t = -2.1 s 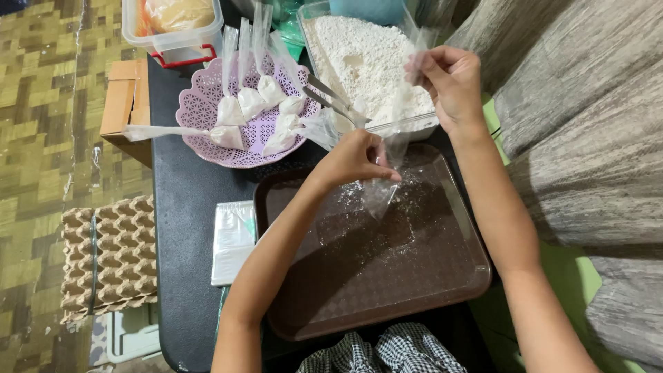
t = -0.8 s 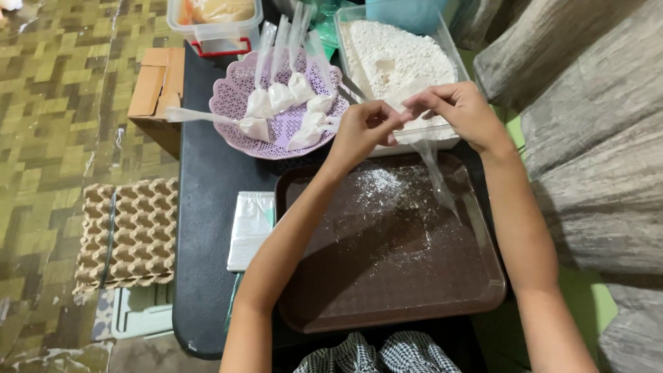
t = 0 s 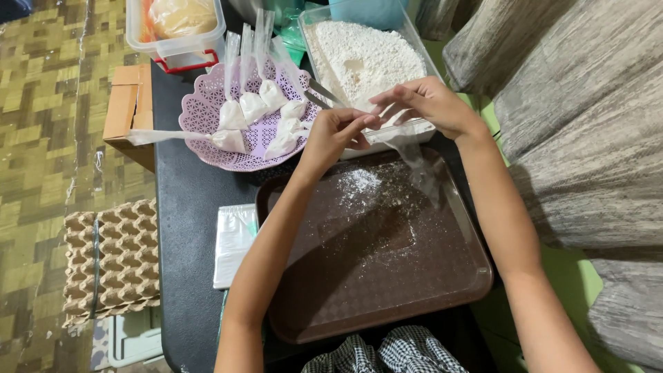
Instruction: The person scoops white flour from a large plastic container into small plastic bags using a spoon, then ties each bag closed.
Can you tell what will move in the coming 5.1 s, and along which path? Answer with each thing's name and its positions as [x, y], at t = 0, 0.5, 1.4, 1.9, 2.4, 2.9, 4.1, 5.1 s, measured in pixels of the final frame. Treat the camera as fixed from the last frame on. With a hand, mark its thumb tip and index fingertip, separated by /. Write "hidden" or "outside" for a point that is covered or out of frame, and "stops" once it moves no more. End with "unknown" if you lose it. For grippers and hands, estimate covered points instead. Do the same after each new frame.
long clear plastic bag: [411, 155] [411, 167] [416, 174] [413, 189] [397, 183] [393, 182] [390, 179] [387, 179]
metal spoon: [320, 102] [320, 102] [320, 102] [320, 102] [320, 102] [342, 102] [337, 103] [355, 100]
left hand: [372, 119]/[375, 119] [373, 116]/[373, 117] [384, 123]/[382, 115] [386, 117]/[382, 114] [314, 64]/[302, 75] [329, 65]/[324, 69] [319, 72]/[314, 63] [348, 76]/[349, 77]
right hand: [390, 86]/[373, 103] [400, 79]/[374, 103] [389, 105]/[390, 99] [391, 115]/[394, 118] [383, 104]/[385, 102] [383, 106]/[386, 100] [384, 100]/[385, 96] [385, 99]/[384, 94]

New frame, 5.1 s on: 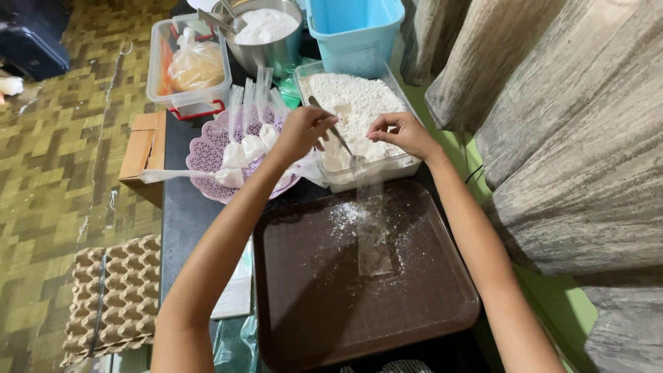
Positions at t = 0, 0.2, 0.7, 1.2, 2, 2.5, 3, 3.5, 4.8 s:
long clear plastic bag: [372, 209] [372, 209] [373, 208] [375, 207] [379, 205] [382, 206] [381, 207] [383, 205] [393, 202]
metal spoon: [340, 139] [345, 129] [314, 62] [304, 87] [304, 95] [304, 95] hidden hidden hidden
metal spoon: [315, 104] [315, 104] [315, 104] [315, 104] [341, 123] [323, 117] [333, 104] [332, 104] [349, 99]
left hand: [334, 119]/[335, 120] [346, 111]/[353, 115] [278, 24]/[293, 29] [304, 68]/[306, 80] [335, 96]/[342, 104] [285, 96]/[295, 98] [298, 73]/[307, 77] [301, 71]/[308, 76] [333, 64]/[338, 76]

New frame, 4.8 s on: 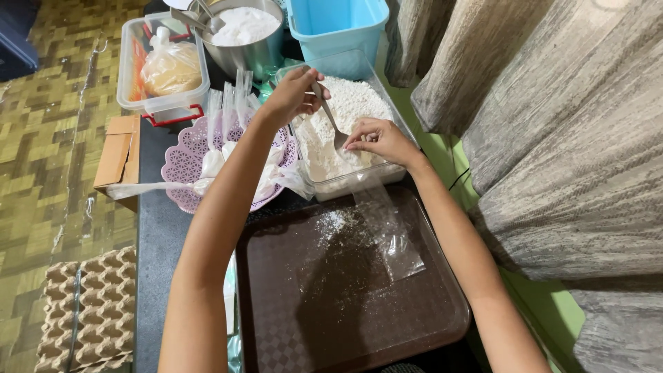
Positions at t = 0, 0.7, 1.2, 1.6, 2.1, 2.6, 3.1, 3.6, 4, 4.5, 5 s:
long clear plastic bag: [380, 212] [379, 213] [377, 209] [376, 207] [371, 206] [367, 208] [366, 206] [361, 207] [366, 209] [366, 209] [364, 204]
metal spoon: [329, 114] [335, 111] [330, 109] [312, 95] [306, 124] [314, 135] [303, 128] [299, 107] [309, 110] [323, 108] [333, 99]
left hand: [315, 69]/[320, 81] [331, 55]/[335, 73] [319, 52]/[325, 70] [286, 37]/[297, 53] [283, 87]/[290, 91] [296, 97]/[305, 105] [267, 98]/[278, 102] [259, 74]/[270, 77] [277, 70]/[286, 79] [302, 59]/[310, 73] [327, 43]/[332, 62]
right hand: [347, 148]/[344, 146] [346, 141]/[345, 143] [347, 139]/[342, 140] [348, 137]/[344, 137] [351, 137]/[351, 137] [349, 139]/[348, 139] [346, 139]/[345, 142] [342, 143]/[343, 140] [344, 142]/[345, 141] [345, 143]/[345, 141] [345, 133]/[345, 134]

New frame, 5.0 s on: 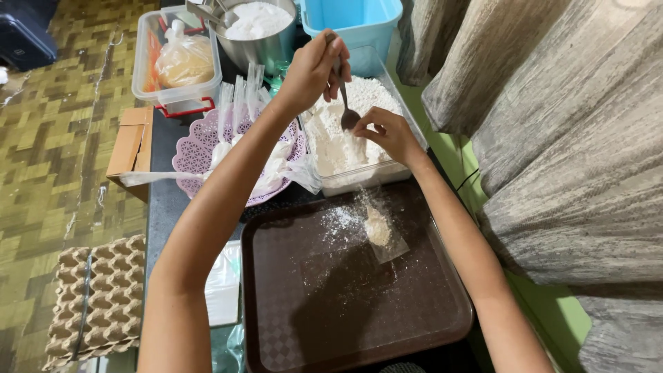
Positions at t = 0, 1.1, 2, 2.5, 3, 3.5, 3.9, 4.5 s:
long clear plastic bag: [371, 202] [372, 195] [360, 184] [359, 187] stops
metal spoon: [344, 96] [320, 79] [305, 100] [306, 104] [309, 116] [323, 136] [317, 141] [300, 102]
left hand: [340, 40]/[344, 60] [275, 28]/[291, 38] [266, 55]/[279, 68] [272, 62]/[284, 73] [287, 80]/[298, 91] [313, 101]/[323, 114] [298, 100]/[310, 110] [257, 67]/[269, 75]
right hand: [354, 131]/[354, 132] [359, 124]/[361, 123] [361, 124]/[364, 123] [356, 127]/[357, 126] [356, 134]/[357, 131] [363, 124]/[363, 123] [355, 135]/[356, 134] [353, 135]/[354, 135]

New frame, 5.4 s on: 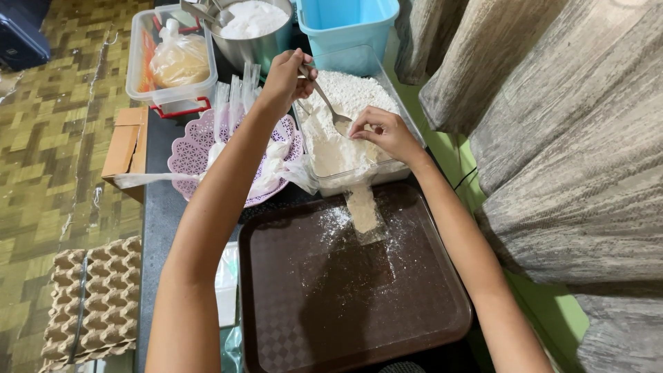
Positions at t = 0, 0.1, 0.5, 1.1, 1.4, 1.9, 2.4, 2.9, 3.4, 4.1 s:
metal spoon: [324, 98] [326, 99] [334, 99] [346, 98] [345, 94] [343, 92] [333, 80] [324, 111] [320, 111] [325, 105]
left hand: [299, 50]/[309, 62] [304, 50]/[313, 63] [322, 39]/[329, 58] [349, 40]/[350, 59] [353, 30]/[353, 51] [346, 22]/[348, 44] [314, 14]/[326, 28] [305, 71]/[316, 81] [299, 71]/[313, 82] [295, 75]/[311, 80]

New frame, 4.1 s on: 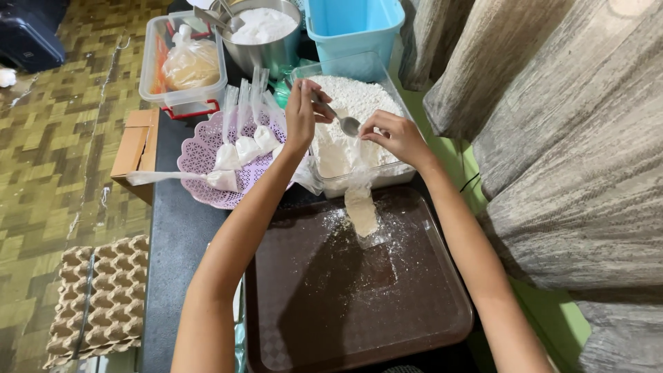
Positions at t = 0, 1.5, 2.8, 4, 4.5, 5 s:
metal spoon: [331, 112] [320, 107] [351, 108] [346, 97] [338, 99] [329, 93]
left hand: [303, 82]/[319, 87] [285, 67]/[295, 77] [349, 51]/[355, 72] [341, 35]/[347, 58] [322, 42]/[330, 62] [302, 37]/[316, 54]

